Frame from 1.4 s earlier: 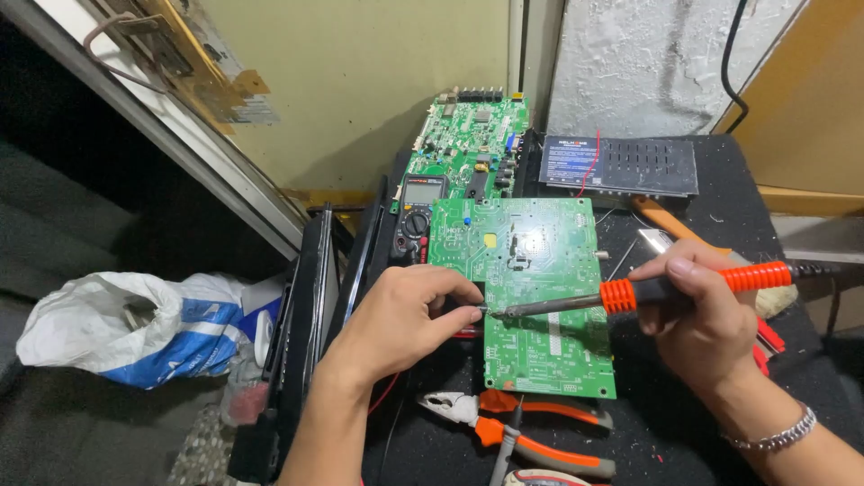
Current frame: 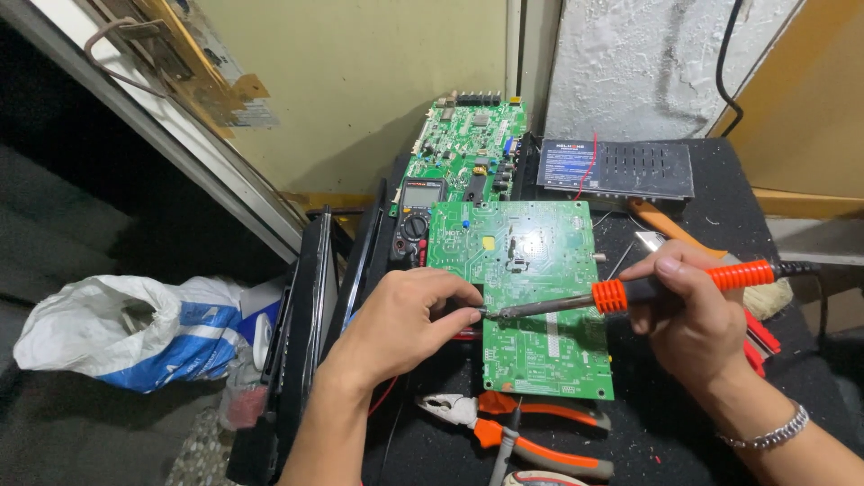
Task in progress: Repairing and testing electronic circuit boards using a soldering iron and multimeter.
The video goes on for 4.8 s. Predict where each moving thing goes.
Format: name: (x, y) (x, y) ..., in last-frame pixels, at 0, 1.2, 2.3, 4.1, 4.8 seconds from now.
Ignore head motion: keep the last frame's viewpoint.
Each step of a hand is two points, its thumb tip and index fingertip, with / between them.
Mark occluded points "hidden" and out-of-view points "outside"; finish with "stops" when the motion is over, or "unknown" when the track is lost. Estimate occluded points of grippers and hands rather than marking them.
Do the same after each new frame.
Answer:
orange soldering iron: (632, 292) (625, 251) (570, 277) (698, 208) (679, 215)
right hand: (662, 261)/(628, 285) (640, 292)/(617, 247) (573, 327)/(557, 279) (664, 246)/(696, 184) (651, 257)/(671, 191)

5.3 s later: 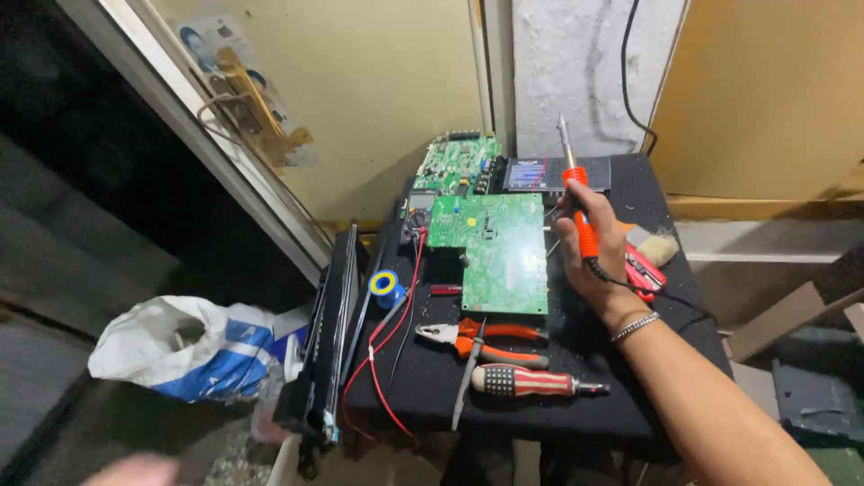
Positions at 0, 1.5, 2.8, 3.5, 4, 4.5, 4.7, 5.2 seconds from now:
orange soldering iron: (578, 193) (526, 208) (541, 214) (562, 238) (559, 241) (558, 241) (557, 242) (554, 247)
blue and yellow solder spool: (386, 289) (448, 258) (423, 263) (447, 284) (458, 285) stops
right hand: (564, 221)/(572, 181) (506, 247)/(516, 201) (542, 221)/(531, 206) (586, 208)/(559, 228) (581, 213)/(557, 230) (578, 215)/(554, 232) (576, 216)/(554, 234) (574, 223)/(553, 240)

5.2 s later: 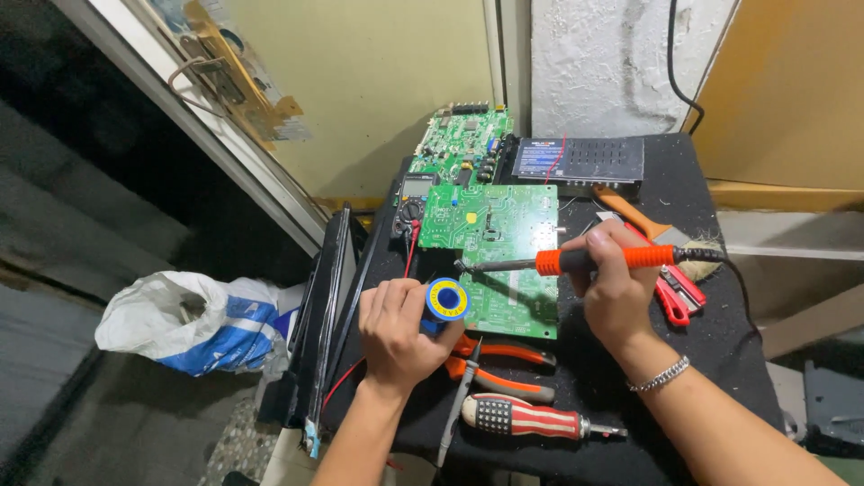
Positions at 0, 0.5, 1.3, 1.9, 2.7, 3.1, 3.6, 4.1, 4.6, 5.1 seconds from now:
orange soldering iron: (564, 262) (564, 267) (556, 284) (550, 286) (555, 277) (556, 291) (553, 301) (547, 306) (554, 302) (565, 285)
blue and yellow solder spool: (444, 302) (448, 300) (445, 296) (431, 300) (436, 295) (438, 295) (439, 290) (438, 291) (434, 293) (380, 279)
left hand: (455, 304)/(431, 299) (456, 302)/(434, 297) (453, 301)/(431, 297) (446, 301)/(420, 302) (450, 297)/(424, 300) (452, 297)/(425, 298) (453, 293)/(427, 296) (454, 291)/(426, 297) (449, 292)/(423, 295) (400, 280)/(382, 288)
right hand: (591, 234)/(564, 252) (581, 242)/(558, 258) (568, 266)/(553, 273) (566, 274)/(549, 277) (574, 260)/(552, 267) (574, 277)/(553, 278) (574, 297)/(555, 293) (564, 304)/(547, 297) (578, 301)/(555, 293) (588, 289)/(570, 271)

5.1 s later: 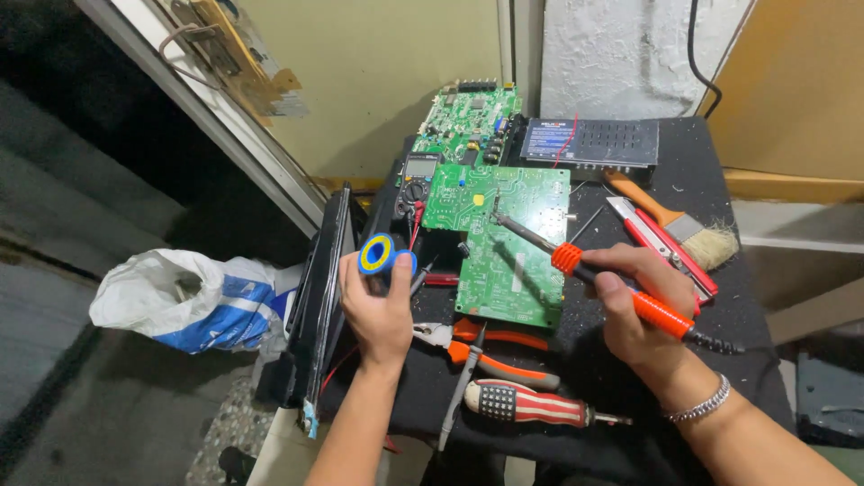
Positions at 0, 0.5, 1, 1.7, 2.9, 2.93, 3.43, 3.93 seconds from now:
orange soldering iron: (582, 269) (571, 283) (567, 288) (560, 291) (552, 298) (552, 298) (549, 309) (575, 299)
blue and yellow solder spool: (385, 259) (422, 270) (426, 265) (427, 263) (429, 260) (428, 260) (422, 263) (395, 265)
left hand: (406, 261)/(387, 268) (441, 277)/(422, 281) (445, 272)/(420, 281) (444, 270)/(421, 280) (447, 268)/(429, 270) (448, 268)/(430, 269) (441, 269)/(416, 280) (413, 267)/(406, 266)
right hand: (607, 274)/(586, 254) (602, 280)/(580, 275) (595, 284)/(575, 280) (589, 287)/(568, 282) (580, 297)/(561, 289) (579, 297)/(561, 289) (573, 313)/(562, 297) (608, 302)/(591, 288)

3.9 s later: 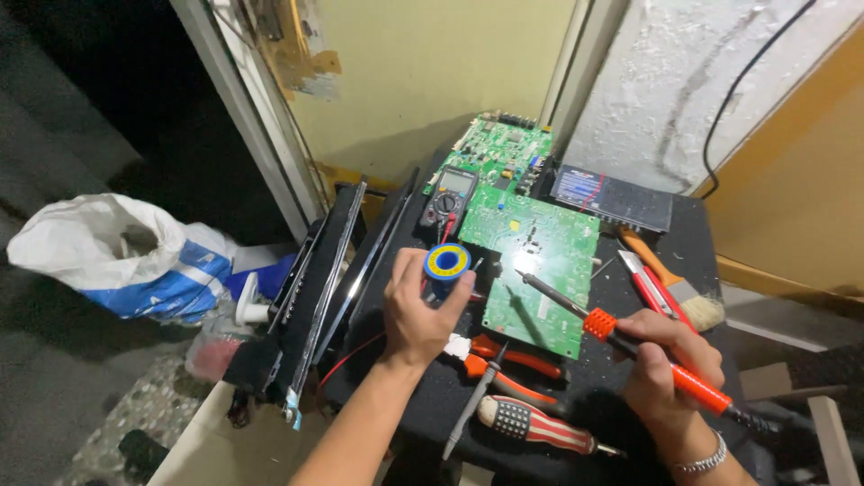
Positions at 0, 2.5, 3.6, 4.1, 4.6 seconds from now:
orange soldering iron: (616, 333) (668, 355) (614, 346) (637, 366) hidden
blue and yellow solder spool: (445, 269) hidden hidden hidden (354, 266)
right hand: (651, 341)/(629, 326) (674, 353)/(663, 355) (629, 346)/(614, 350) (636, 356)/(628, 357) (688, 425)/(671, 413)

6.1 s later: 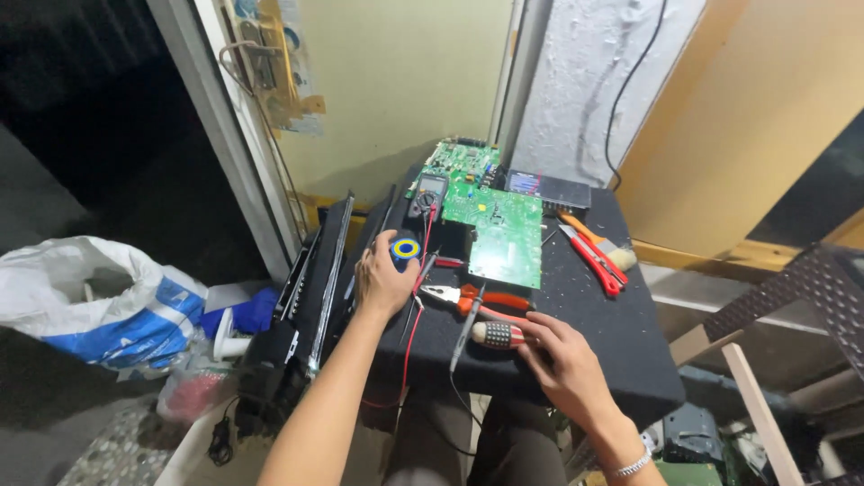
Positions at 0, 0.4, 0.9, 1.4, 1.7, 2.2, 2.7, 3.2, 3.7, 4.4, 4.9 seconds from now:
L-shaped green circuit board: (499, 234) (499, 234) (499, 234) (524, 190) (593, 196) (590, 204) (546, 222) (534, 233) (532, 225) (532, 225) (541, 228)
gray multimeter probe: (467, 325) (467, 325) (467, 325) (467, 325) (467, 325) (467, 325) (467, 325) (467, 325) (467, 325) (473, 297) (629, 244)
left hand: (413, 258)/(395, 234) (414, 251)/(399, 232) (414, 247)/(396, 231) (411, 249)/(395, 235) (411, 254)/(395, 237) (410, 260)/(397, 243) (410, 259)/(398, 244) (409, 259)/(396, 242) (412, 257)/(399, 243) (403, 245)/(388, 227) (529, 241)/(501, 191)
right hand: (522, 349)/(519, 323) (541, 349)/(543, 330) (534, 297)/(539, 257) (573, 246)/(574, 226) (648, 224)/(632, 225) (645, 233)/(630, 225) (619, 229)/(597, 225) (598, 230)/(576, 234) (528, 267)/(513, 257) (484, 300)/(474, 293) (628, 231)/(621, 222)

